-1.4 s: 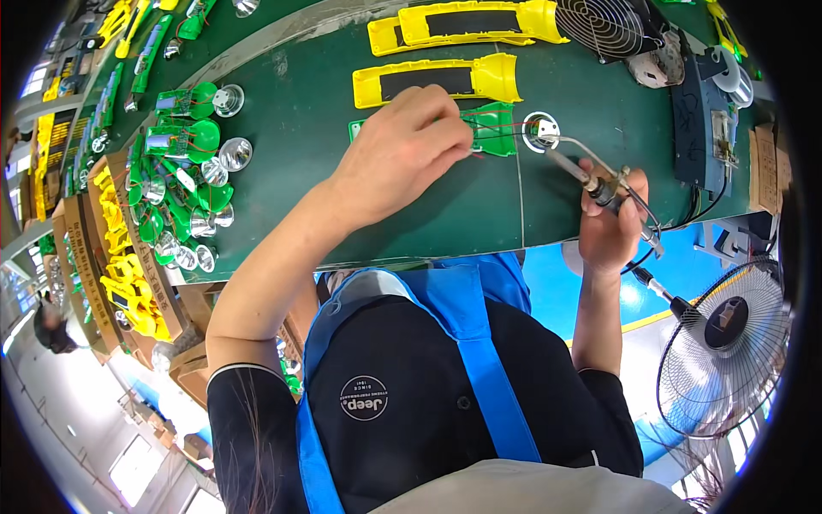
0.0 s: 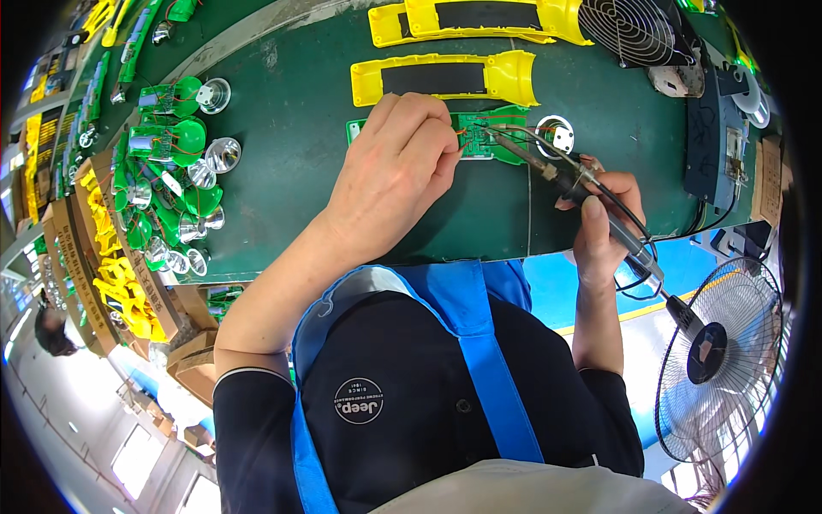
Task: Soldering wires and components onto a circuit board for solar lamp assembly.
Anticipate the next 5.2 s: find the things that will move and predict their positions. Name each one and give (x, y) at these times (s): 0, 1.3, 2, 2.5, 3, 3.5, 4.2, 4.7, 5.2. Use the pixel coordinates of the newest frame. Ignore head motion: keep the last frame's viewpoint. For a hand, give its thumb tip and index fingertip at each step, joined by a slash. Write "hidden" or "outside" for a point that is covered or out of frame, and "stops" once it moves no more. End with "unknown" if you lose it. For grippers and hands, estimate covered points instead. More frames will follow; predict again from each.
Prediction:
soldering iron with solder feed tube: (584, 199) (559, 148) (571, 127) (567, 128) (573, 133) (572, 133) (590, 137) (609, 131) (596, 94)
yellow lamp shell with solar panel: (443, 78) (478, 112) (482, 115) (480, 114) (484, 117) (484, 115) (489, 114) (504, 117) (504, 117)
green lamp body with circuit board and reflector: (465, 135) (479, 173) stops
left hand: (440, 152)/(445, 147) (427, 116)/(448, 86) (419, 109)/(422, 104) (416, 101)/(424, 105) (417, 100)/(423, 106) (419, 101)/(418, 102) (419, 103)/(419, 103) (467, 141)/(458, 141) (466, 142)/(469, 139)
right hand: (580, 198)/(589, 184) (530, 152)/(547, 122) (565, 108)/(562, 112) (552, 113)/(554, 113) (578, 118)/(571, 113) (568, 120)/(567, 116) (602, 137)/(589, 124) (622, 140)/(607, 117) (620, 107)/(602, 76)

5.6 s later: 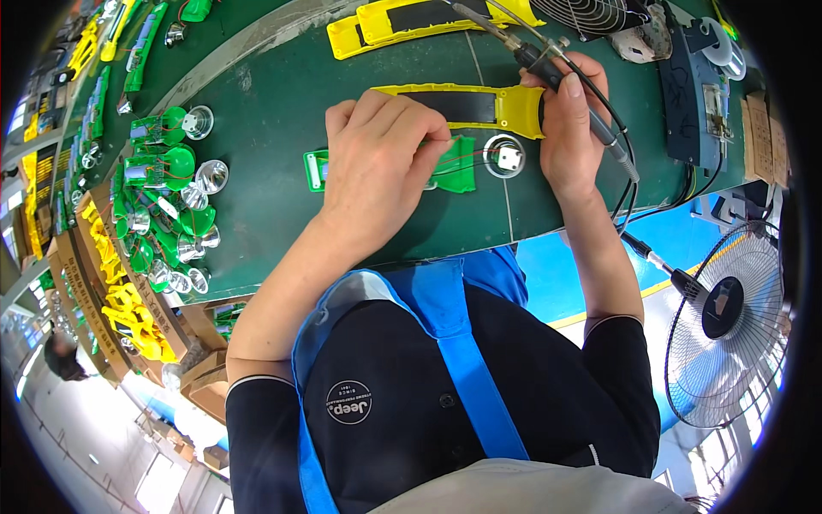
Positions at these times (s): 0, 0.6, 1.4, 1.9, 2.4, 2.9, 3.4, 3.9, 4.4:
soldering iron with solder feed tube: (552, 72) (591, 116) (562, 111) (580, 118) (603, 117) (621, 143) (595, 138) (547, 144) (538, 153)
yellow lamp shell with solar panel: (462, 107) (455, 122) (454, 121) (455, 124) (455, 121) (429, 117) stops
green lamp body with circuit board and reflector: (443, 164) (443, 164) (443, 164) (443, 164) (443, 164) (443, 164) (443, 164) (426, 173) (423, 173)
left hand: (437, 143)/(437, 140) (440, 136)/(441, 131) (435, 132)/(437, 130) (444, 127)/(439, 129) (442, 122)/(434, 128) (332, 192)/(352, 175) (389, 199)/(389, 192) (398, 190)/(403, 184) (397, 185)/(399, 183)
right hand: (570, 82)/(554, 57) (616, 103)/(595, 100) (558, 104)/(558, 97) (583, 115)/(581, 105) (625, 126)/(609, 110) (650, 160)/(629, 140) (622, 145)/(600, 134) (561, 126)/(552, 128) (534, 139)/(538, 137)

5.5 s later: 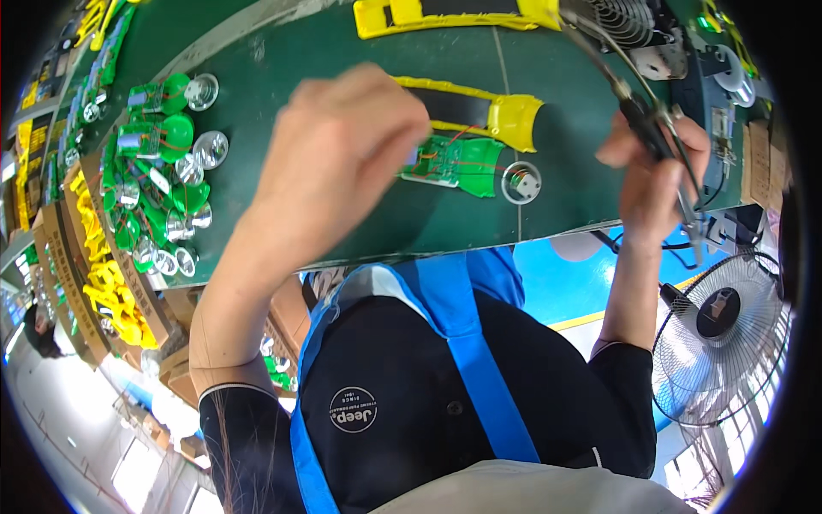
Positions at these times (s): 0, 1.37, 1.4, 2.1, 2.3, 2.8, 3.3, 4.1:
soldering iron with solder feed tube: (642, 126) (490, 5) (490, 6) (476, 67) (477, 52) (455, 52) (491, 69) (637, 209)
yellow lamp shell with solar panel: (460, 109) outside outside outside outside stops
green lamp body with circuit board and reflector: (439, 161) outside outside outside outside stops
yellow lamp shell with solar panel: (469, 10) (469, 10) (469, 10) (445, 73) (452, 76) (424, 67) (439, 73) (478, 57)
green lamp body with circuit board and reflector: hidden outside outside outside hidden (401, 211) (514, 163) (505, 122)
left hand: (408, 142)/(411, 125) outside outside/(148, 0) outside unknown
right hand: (672, 169)/(661, 121) (495, 13)/outside (488, 11)/outside (471, 85)/(476, 47) (469, 69)/(475, 34) (442, 57)/(446, 26) (478, 79)/(488, 42) (650, 227)/(644, 211)

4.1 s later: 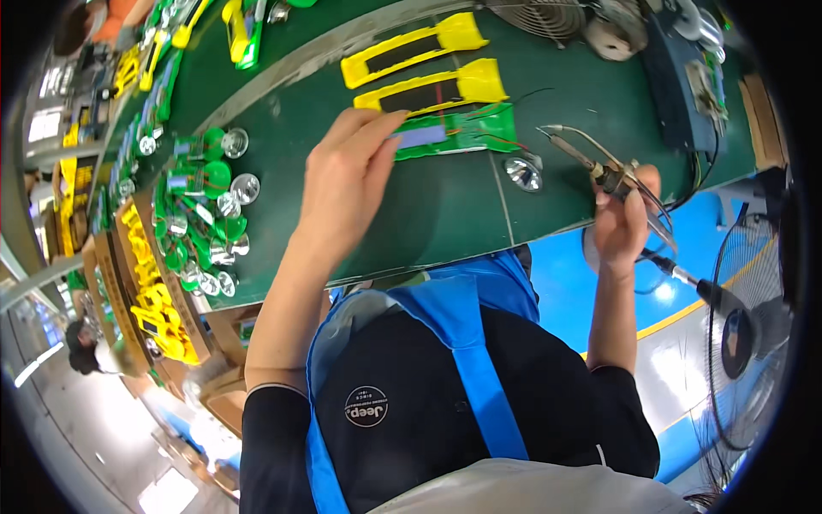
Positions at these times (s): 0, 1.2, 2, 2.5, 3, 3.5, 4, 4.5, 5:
soldering iron with solder feed tube: (616, 184) (561, 172) (570, 172) (571, 163) (564, 154) (591, 143) (470, 99) (537, 98) (532, 106)
yellow lamp shell with solar panel: (426, 94) (426, 94) (426, 94) (426, 94) (426, 94) (426, 94) (416, 99) (446, 113) (458, 117)
green lamp body with circuit board and reflector: (450, 134) (459, 133) (478, 125) (460, 127) (417, 161) stops
left hand: (392, 145)/(396, 112) (447, 150)/(444, 140) (436, 149)/(437, 141) (407, 126)/(407, 124) (348, 149)/(347, 147) (446, 108)/(443, 96) (382, 117)/(396, 106) (389, 122)/(392, 119) (393, 131)/(398, 127)
right hand: (633, 197)/(626, 185) (568, 170)/(571, 164) (562, 168)/(568, 156) (552, 156)/(552, 147) (549, 151)/(548, 143) (600, 146)/(598, 131) (455, 96)/(446, 69) (538, 103)/(544, 88) (526, 92)/(527, 97)

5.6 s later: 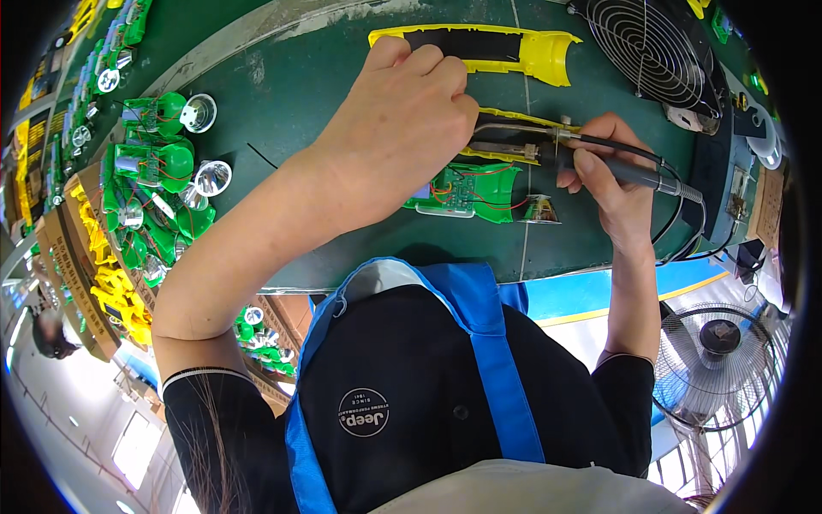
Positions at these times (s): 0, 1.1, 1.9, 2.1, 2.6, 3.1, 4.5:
soldering iron with solder feed tube: (591, 161) (608, 159) (640, 172) (636, 124) (626, 155) (615, 181) (645, 189)
yellow lamp shell with solar panel: (507, 136) (514, 135) (528, 140) (528, 140) (497, 147) (519, 161) (527, 160)
left hand: (428, 128)/(441, 126) (431, 120)/(433, 126) (468, 143)/(470, 132) (484, 174)/(489, 162) (484, 165)/(499, 153) (486, 155)/(479, 155) (491, 156)/(482, 151)
right hand: (577, 149)/(576, 143) (632, 170)/(617, 150) (654, 193)/(649, 162) (653, 143)/(643, 113) (645, 167)/(627, 140) (615, 175)/(610, 169) (664, 195)/(645, 176)

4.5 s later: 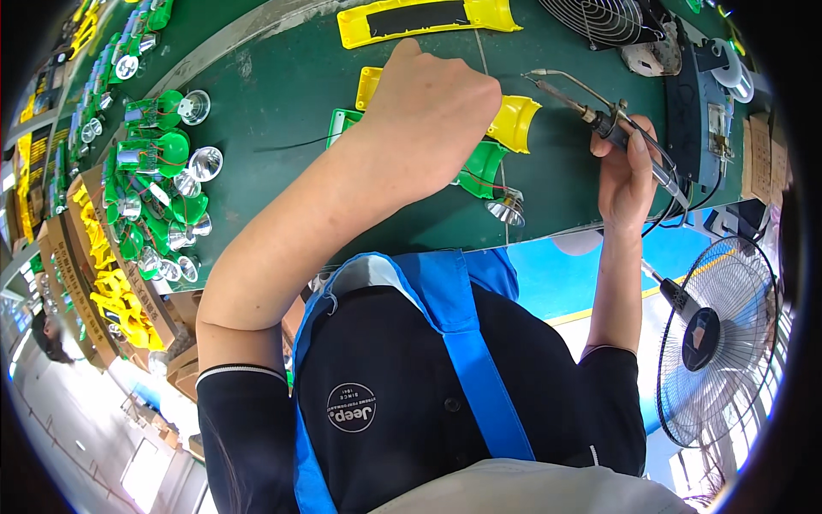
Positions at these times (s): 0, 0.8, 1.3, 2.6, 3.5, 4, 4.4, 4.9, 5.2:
soldering iron with solder feed tube: (619, 134) (585, 152) (557, 156) (584, 141) (557, 107) (527, 93) (524, 102) (532, 103) (564, 96)
yellow lamp shell with solar panel: (495, 118) (448, 93) (448, 93) (448, 93) outside outside outside stops
green lamp body with circuit board and reflector: (473, 167) (453, 158) (449, 157) (454, 155) outside outside outside stops
yellow lamp shell with solar panel: (424, 18) (424, 18) (424, 18) (424, 18) (476, 79) (447, 66) (448, 86) (450, 89) (468, 80)
green lamp body with circuit board and reflector: hidden hidden hidden hidden outside outside outside outside (130, 60)
left hand: (459, 119)/(451, 116) (424, 168)/(425, 164) (417, 162)/(411, 161) (418, 154)/(425, 142) (290, 55)/(245, 34) unknown
right hand: (638, 135)/(616, 122) (607, 150)/(588, 141) (564, 142)/(557, 139) (614, 142)/(591, 126) (531, 98)/(552, 81) (500, 88)/(524, 62) (501, 111)/(530, 85) (509, 102)/(521, 78) (543, 89)/(551, 61)

